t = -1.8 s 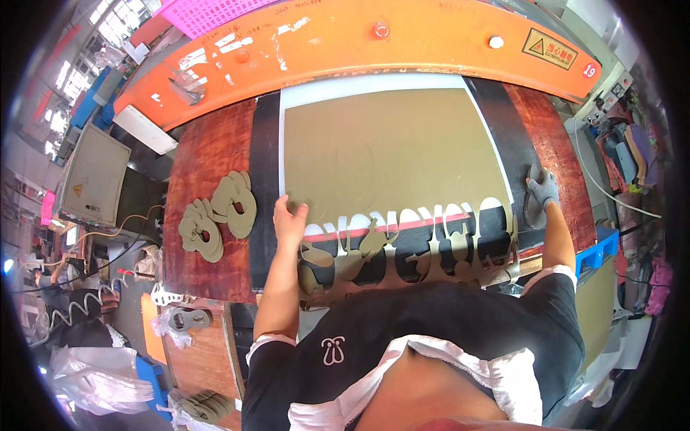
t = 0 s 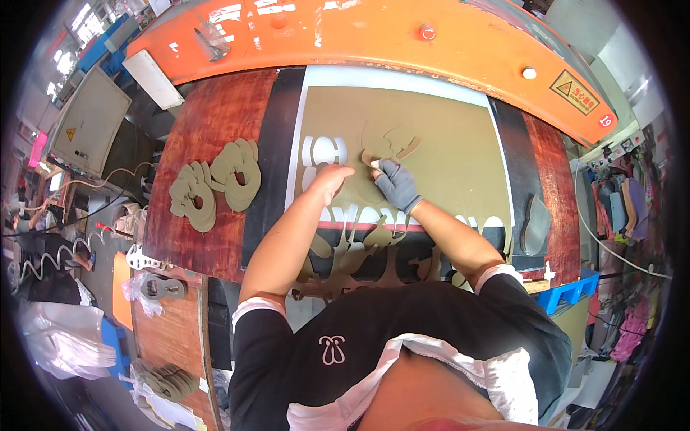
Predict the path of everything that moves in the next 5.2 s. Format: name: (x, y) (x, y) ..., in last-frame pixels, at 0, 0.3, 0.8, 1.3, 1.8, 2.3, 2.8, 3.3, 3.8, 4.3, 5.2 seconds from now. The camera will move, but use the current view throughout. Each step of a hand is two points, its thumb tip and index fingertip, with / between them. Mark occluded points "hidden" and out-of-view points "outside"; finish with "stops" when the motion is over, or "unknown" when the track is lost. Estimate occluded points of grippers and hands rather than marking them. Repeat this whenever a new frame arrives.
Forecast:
olive U-shaped cut pieces: (383, 149) (374, 162) (462, 76) (376, 138) (393, 121) (341, 42) (247, 171) hidden hidden hidden hidden
olive sheet with cut-out holes: (399, 178) (399, 178) (399, 178) (399, 178) (399, 178) (399, 178) (392, 166) (387, 164) (402, 156) (404, 144) (430, 91)
red wooden sliding press table with cutting mat: (377, 183) (377, 183) (377, 183) (377, 183) (377, 183) (377, 183) (377, 183) (377, 183) (377, 183) (419, 151) (458, 122)
left hand: (354, 169)/(351, 170) (350, 169)/(351, 168) (357, 172)/(345, 152) (371, 213)/(361, 186) (355, 217)/(354, 208) (378, 232)/(376, 227) (379, 232)/(378, 229) (340, 215)/(342, 208) (301, 190)/(302, 185) (411, 247)/(411, 238) (451, 166)/(443, 149)
right hand: (375, 174)/(374, 166) (369, 182)/(369, 168) (478, 69)/(467, 68) (397, 104)/(381, 107) (416, 78)/(405, 82) (345, 13)/(342, 18) (263, 203)/(250, 191) (419, 193)/(425, 178) (482, 236)/(490, 228) (496, 244)/(498, 243) (485, 161)/(489, 163)

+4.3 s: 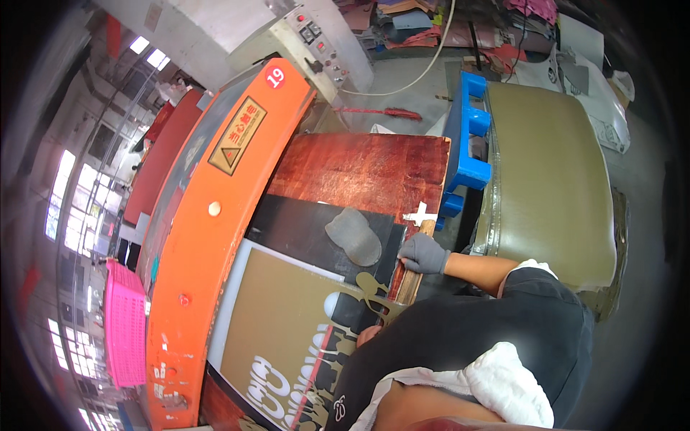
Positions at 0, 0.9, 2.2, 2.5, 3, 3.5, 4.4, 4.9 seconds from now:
olive sheet with cut-out holes: (287, 336) (256, 282) (257, 310) (265, 318) (258, 333) (252, 317) (262, 311) (251, 315)
red wooden sliding press table with cutting mat: (307, 302) (296, 242) (292, 244) (292, 244) (281, 271) (268, 293) (272, 315) (257, 332)
left hand: (388, 337)/(382, 331) (325, 279)/(312, 276) (269, 291)/(268, 301) (275, 298)/(276, 309) (285, 282)/(283, 290) (308, 272)/(297, 277) (273, 336)/(256, 333) (269, 399)/(261, 397)
right hand: (405, 264)/(405, 260) (328, 241)/(331, 236) (333, 50)/(339, 41) (329, 54)/(335, 43) (348, 122)/(345, 113) (322, 190)/(318, 189) (310, 257)/(301, 253) (250, 328)/(243, 323)

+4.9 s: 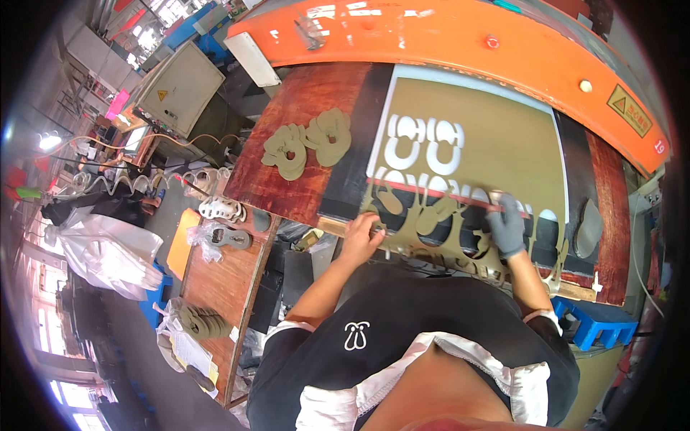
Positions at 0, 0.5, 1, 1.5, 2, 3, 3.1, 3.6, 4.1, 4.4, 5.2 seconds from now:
stack of olive shoe cutouts: (330, 137) (320, 140) (326, 141) (311, 162) (291, 193) (267, 206) (267, 200) (210, 221) (186, 225) (183, 227) (191, 230)
left hand: (382, 234)/(377, 218) (314, 181)/(318, 179) (313, 156)/(325, 162) (318, 150)/(310, 141) (296, 191)/(297, 179) (249, 185)/(264, 177) (246, 184)/(262, 175) (193, 210)/(202, 199) (171, 228)/(176, 216) (167, 226)/(176, 222) (155, 225)/(172, 208)
right hand: (493, 212)/(496, 199) (336, 170)/(331, 144) (333, 173)/(319, 154) (310, 123)/(303, 127) (280, 187)/(280, 164) (265, 206)/(260, 185) (262, 202)/(255, 184) (203, 223)/(209, 209) (192, 245)/(193, 229) (210, 200)/(210, 195) (181, 228)/(175, 214)

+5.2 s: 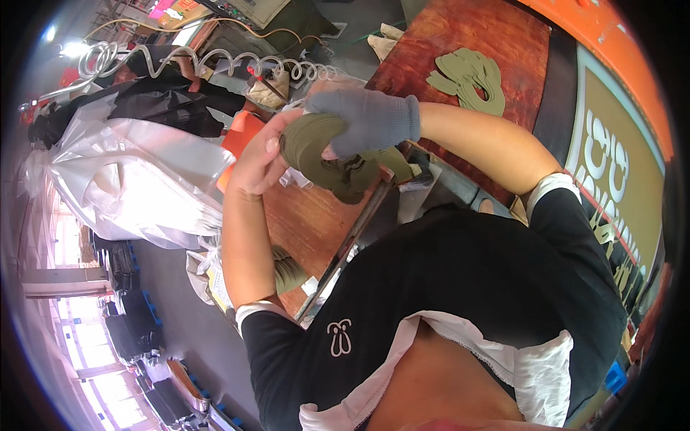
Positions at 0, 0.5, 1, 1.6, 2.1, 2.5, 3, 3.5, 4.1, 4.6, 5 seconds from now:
stack of olive shoe cutouts: (334, 156) (293, 139) (257, 162) (215, 243) (244, 231) (268, 248) (359, 261) (311, 277) (247, 288) (254, 279) (259, 278)
tall stack of olive shoe cutouts: (287, 269) (287, 269) (287, 269) (287, 269) (287, 269) (287, 269) (287, 269) (287, 269) (227, 309) (241, 291) (252, 287)
left hand: (272, 139)/(302, 109) (298, 140)/(284, 118) (285, 164)/(261, 151) (219, 229)/(200, 221) (264, 197)/(252, 200) (300, 222)/(288, 215) (368, 245)/(360, 235) (337, 264)/(356, 253) (253, 275)/(257, 269) (260, 272)/(256, 275) (250, 269)/(255, 263)
right hand: (327, 152)/(313, 121) (284, 123)/(281, 89) (285, 173)/(271, 143) (296, 222)/(265, 189) (286, 244)/(262, 197) (293, 241)/(291, 216) (374, 257)/(370, 235) (330, 246)/(332, 227) (277, 286)/(284, 284) (282, 273)/(297, 259) (252, 255)/(268, 242)

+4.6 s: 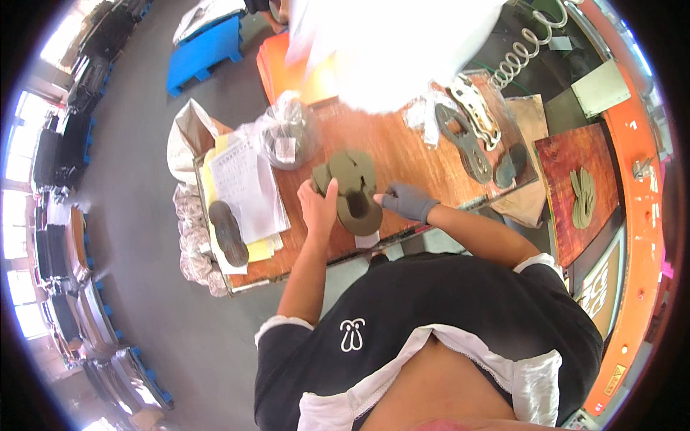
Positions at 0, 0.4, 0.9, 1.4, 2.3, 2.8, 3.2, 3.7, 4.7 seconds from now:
stack of olive shoe cutouts: (351, 191) (349, 192) (368, 165) stops
stack of olive shoe cutouts: (582, 197) (582, 197) (582, 197) (582, 181) (589, 213) (563, 214) (499, 199) (529, 194) (526, 181)
tall stack of olive shoe cutouts: (346, 197) (345, 200) (370, 173) stops
left hand: (334, 183)/(311, 182) (316, 171)/(312, 166) (455, 143)/(458, 121) (562, 195)/(574, 189) (576, 226)/(577, 219) (562, 228)/(560, 221) (501, 187)/(499, 191) (515, 154)/(527, 161) (518, 144)/(528, 157)
right hand: (376, 205)/(387, 199) (346, 158)/(355, 156) (518, 167)/(513, 170) (569, 224)/(564, 219) (590, 234)/(589, 220) (549, 224)/(558, 189) (498, 200)/(506, 157) (525, 168)/(522, 139) (526, 183)/(525, 168)

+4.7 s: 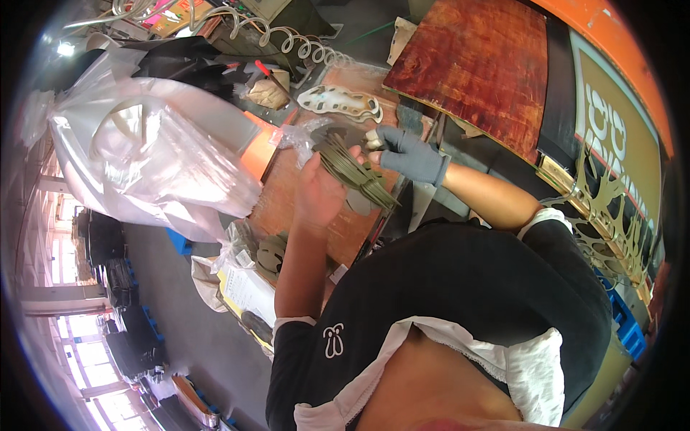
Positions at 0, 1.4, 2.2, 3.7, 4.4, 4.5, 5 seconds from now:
stack of olive shoe cutouts: (354, 175) (350, 152) (362, 198) (324, 152) (275, 149) (291, 173) (267, 205)
left hand: (319, 155)/(349, 144) (345, 148)/(353, 134) (364, 223)/(379, 188) (308, 171)/(292, 135) (276, 138)/(287, 128) (268, 140)/(281, 132) (197, 234)/(229, 222)
right hand: (370, 165)/(362, 150) (374, 182)/(361, 144) (379, 196)/(355, 170) (321, 155)/(309, 132) (287, 166)/(285, 133) (288, 177)/(281, 145) (314, 214)/(297, 205)

